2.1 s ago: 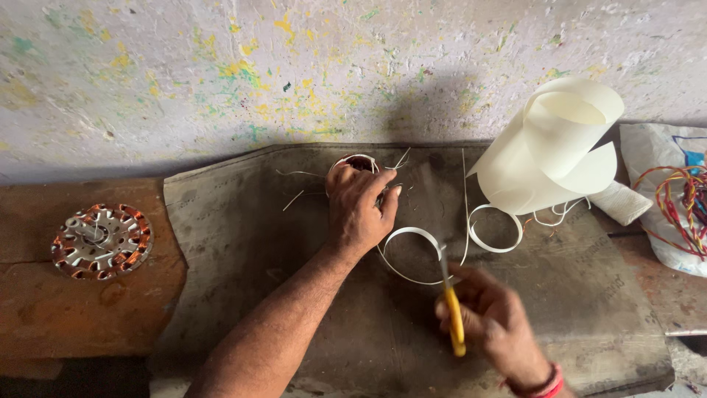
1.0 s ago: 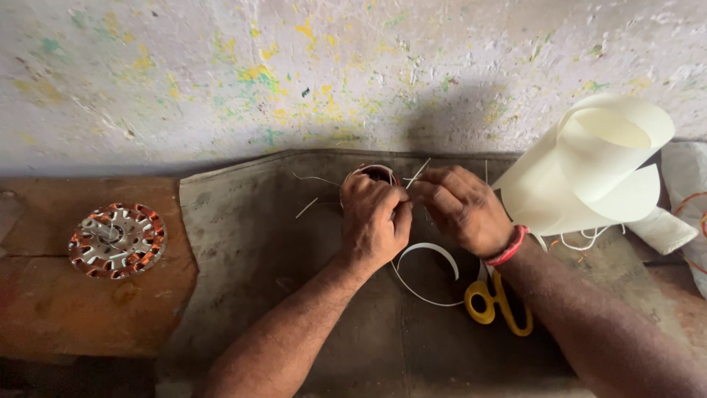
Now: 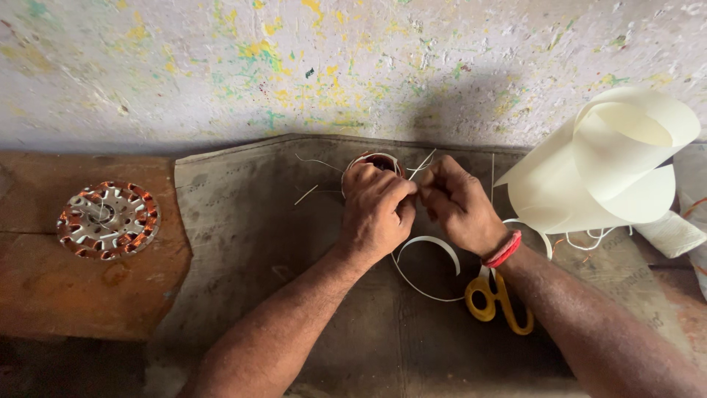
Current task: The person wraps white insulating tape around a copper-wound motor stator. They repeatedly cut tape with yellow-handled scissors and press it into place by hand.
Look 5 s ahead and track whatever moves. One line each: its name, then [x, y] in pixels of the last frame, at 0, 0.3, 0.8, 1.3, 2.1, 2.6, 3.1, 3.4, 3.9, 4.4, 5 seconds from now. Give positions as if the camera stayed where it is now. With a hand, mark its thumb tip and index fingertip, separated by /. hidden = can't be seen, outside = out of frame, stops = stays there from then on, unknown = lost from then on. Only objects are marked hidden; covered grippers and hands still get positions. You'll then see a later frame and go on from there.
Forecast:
left hand: [409, 199]/[413, 191] [413, 194]/[411, 193] [410, 198]/[410, 193] [411, 197]/[411, 193] [410, 195]/[410, 192] [411, 194]/[411, 191] [414, 194]/[412, 191] [412, 194]/[411, 191] [413, 194]/[412, 190] [410, 193]/[412, 184] [405, 187]/[401, 180]
right hand: [426, 192]/[427, 191] [430, 181]/[430, 170] [432, 203]/[418, 186] [429, 191]/[433, 187] [427, 196]/[421, 182] [430, 187]/[433, 186] [438, 174]/[445, 158] [428, 193]/[421, 182] [424, 188]/[427, 182] [432, 181]/[436, 176] [439, 186]/[440, 158]

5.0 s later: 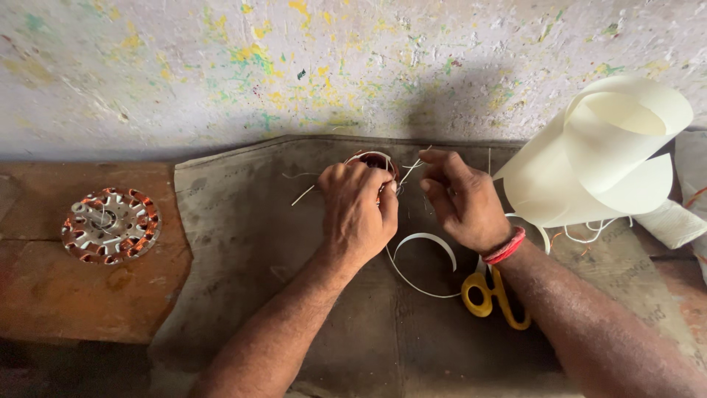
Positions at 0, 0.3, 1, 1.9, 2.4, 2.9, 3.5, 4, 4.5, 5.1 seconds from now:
copper-wound cylindrical motor stator: [373, 174] [376, 174] [376, 180] [374, 183] [374, 183] [374, 183] [372, 184] stops
left hand: [393, 186]/[389, 179] [390, 184]/[383, 182] [392, 194]/[379, 175] [372, 181]/[368, 177] [379, 177]/[372, 178] [375, 185]/[373, 181] [345, 190]/[354, 173] [354, 183]/[365, 183] [354, 189]/[366, 187] [356, 199]/[365, 191]
right hand: [427, 184]/[427, 156] [427, 187]/[422, 157] [416, 198]/[413, 173] [412, 205]/[411, 181] [411, 206]/[408, 183] [404, 206]/[386, 167] [398, 212]/[383, 178] [391, 200]/[383, 178] [388, 193]/[382, 184] [398, 187]/[389, 165]

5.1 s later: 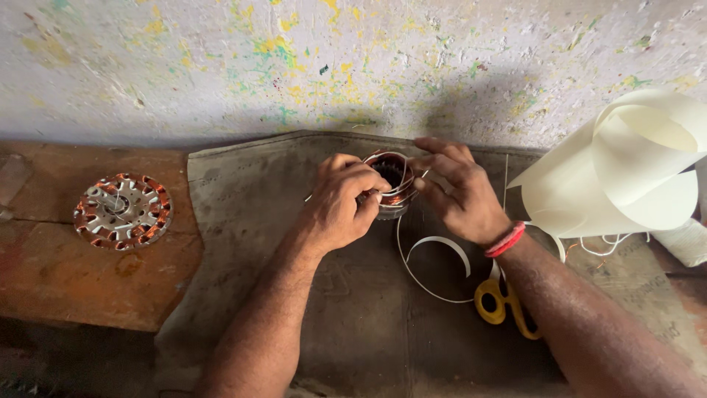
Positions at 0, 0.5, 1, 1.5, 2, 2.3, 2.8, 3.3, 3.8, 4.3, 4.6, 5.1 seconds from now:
left hand: [375, 195]/[384, 188] [378, 192]/[384, 187] [372, 198]/[383, 186] [378, 204]/[381, 186] [382, 199]/[379, 194] [380, 197]/[379, 178] [324, 146]/[338, 143] [317, 145]/[335, 146] [330, 149]/[338, 140] [310, 135]/[296, 128] [380, 191]/[365, 188] [374, 175]/[360, 185]
right hand: [419, 185]/[411, 163] [405, 206]/[394, 187] [411, 210]/[393, 186] [411, 209]/[394, 185] [415, 216]/[393, 187] [417, 216]/[394, 179] [429, 183]/[427, 182] [454, 152]/[434, 149] [445, 158]/[431, 157] [453, 163]/[451, 149] [442, 196]/[428, 175] [414, 199]/[402, 185]

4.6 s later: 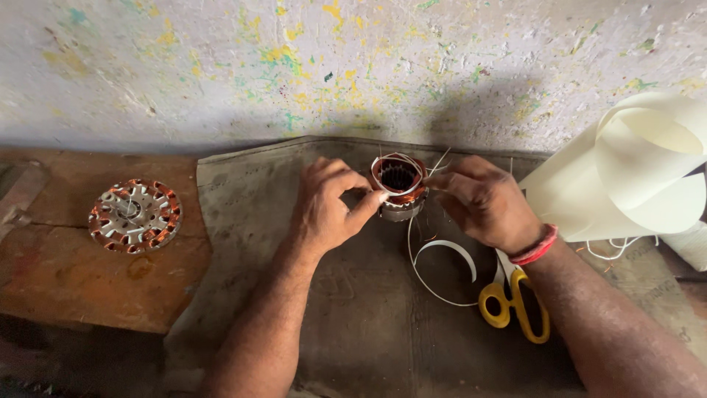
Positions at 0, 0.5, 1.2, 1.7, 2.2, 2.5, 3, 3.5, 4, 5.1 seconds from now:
left hand: [381, 196]/[366, 193] [374, 180]/[361, 190] [381, 185]/[373, 192] [373, 198]/[360, 191] [398, 218]/[388, 213] [409, 231]/[398, 226] [389, 182]/[376, 169] [385, 179]/[383, 173] [321, 138]/[318, 138] [383, 201]/[381, 198]
right hand: [442, 200]/[427, 180] [414, 204]/[401, 189] [453, 169]/[460, 165] [452, 170]/[458, 166] [413, 217]/[405, 194] [412, 232]/[398, 204] [407, 280]/[394, 263] [445, 201]/[453, 197] [440, 199]/[448, 193] [432, 227]/[436, 200]

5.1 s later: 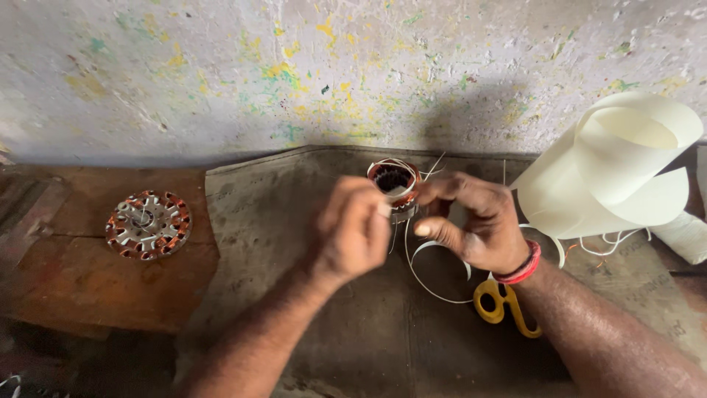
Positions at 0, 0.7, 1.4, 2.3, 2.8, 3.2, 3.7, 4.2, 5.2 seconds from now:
left hand: [374, 206]/[371, 203] [401, 191]/[396, 172] [400, 207]/[399, 201] [402, 210]/[399, 206] [404, 209]/[400, 203] [398, 206]/[397, 201] [378, 204]/[386, 183] [403, 211]/[400, 201] [409, 217]/[404, 211]
right hand: [420, 230]/[423, 204] [448, 184]/[447, 176] [449, 189]/[452, 170] [438, 192]/[441, 169] [431, 199]/[435, 175] [447, 187]/[452, 162] [446, 185]/[453, 157] [438, 191]/[442, 170] [441, 194]/[442, 166]

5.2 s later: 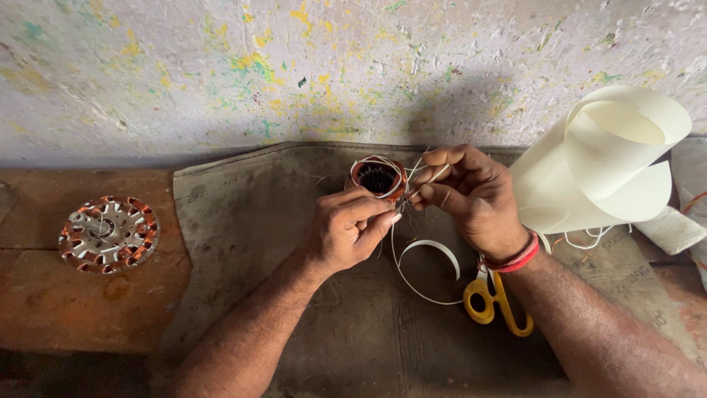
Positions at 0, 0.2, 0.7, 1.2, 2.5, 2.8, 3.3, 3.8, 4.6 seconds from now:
short thin white insulating sleeve: [433, 178] [433, 178] [431, 181] [408, 200] [390, 198] [392, 194] [389, 196] hidden hidden
left hand: [396, 215]/[391, 209] [395, 217]/[390, 211] [396, 216]/[391, 211] [398, 212]/[391, 204] [380, 199]/[380, 193] [374, 197]/[375, 190] [392, 208]/[389, 180] [385, 203]/[383, 168] [378, 186]/[380, 176]
right hand: [430, 190]/[429, 161] [429, 189]/[429, 160] [425, 193]/[426, 166] [405, 213]/[408, 186] [392, 203]/[400, 169] [396, 212]/[411, 165] [405, 200]/[407, 198] [406, 193]/[410, 186] [402, 218]/[414, 217]

